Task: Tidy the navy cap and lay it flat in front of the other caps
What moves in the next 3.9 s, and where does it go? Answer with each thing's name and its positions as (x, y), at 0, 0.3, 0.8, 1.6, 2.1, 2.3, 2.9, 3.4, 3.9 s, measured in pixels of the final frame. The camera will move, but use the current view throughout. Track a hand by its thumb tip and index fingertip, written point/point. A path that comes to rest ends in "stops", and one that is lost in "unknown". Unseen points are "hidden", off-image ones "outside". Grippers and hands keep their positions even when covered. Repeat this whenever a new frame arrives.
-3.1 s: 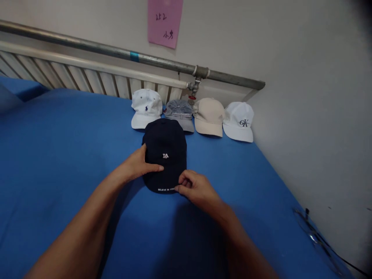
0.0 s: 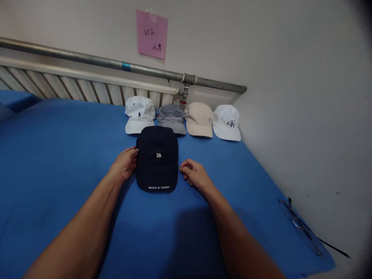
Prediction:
right hand: (181, 168)/(181, 168) (180, 168)/(180, 168) (184, 167)/(182, 164) (189, 164)/(188, 159) stops

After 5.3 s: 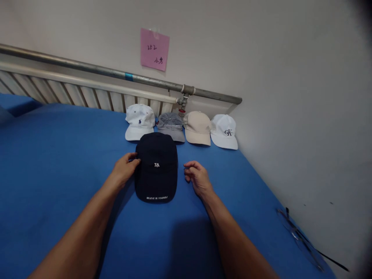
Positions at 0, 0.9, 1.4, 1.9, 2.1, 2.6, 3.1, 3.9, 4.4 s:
right hand: (188, 170)/(187, 166) (188, 172)/(187, 167) (188, 172)/(186, 168) (187, 172)/(186, 168) (187, 171)/(186, 167) (186, 171)/(186, 167) (182, 172)/(180, 164) (180, 175)/(176, 165) (180, 175)/(176, 165)

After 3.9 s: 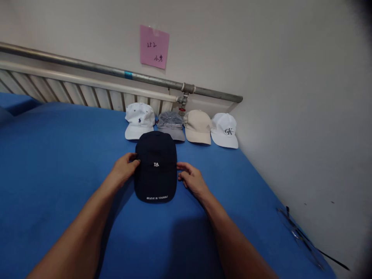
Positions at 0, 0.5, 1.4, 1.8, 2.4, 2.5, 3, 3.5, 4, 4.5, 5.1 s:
left hand: (138, 159)/(140, 155) (139, 159)/(138, 154) (140, 157)/(139, 150) (140, 156)/(140, 147) (141, 154)/(140, 146) (141, 155)/(141, 148) (139, 157)/(140, 152) (139, 160)/(140, 152) (140, 164)/(141, 153) (144, 167)/(141, 152) (146, 169)/(140, 153)
right hand: (180, 174)/(176, 165) (180, 174)/(176, 165) (179, 165)/(175, 152) (179, 164)/(176, 149) (179, 163)/(177, 149) (179, 163)/(176, 150) (179, 163)/(177, 153) (178, 163)/(177, 153) (178, 162)/(178, 153) (180, 162)/(180, 154) (176, 186)/(176, 171)

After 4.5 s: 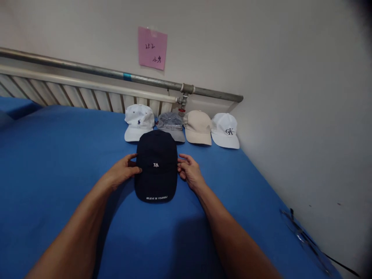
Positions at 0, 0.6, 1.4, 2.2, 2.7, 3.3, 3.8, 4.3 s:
right hand: (179, 164)/(180, 156) (176, 188)/(175, 173) (164, 196)/(168, 198) (161, 196)/(168, 196) (164, 197)/(169, 195) (168, 197)/(172, 193) (171, 195)/(174, 192) (156, 197)/(159, 196)

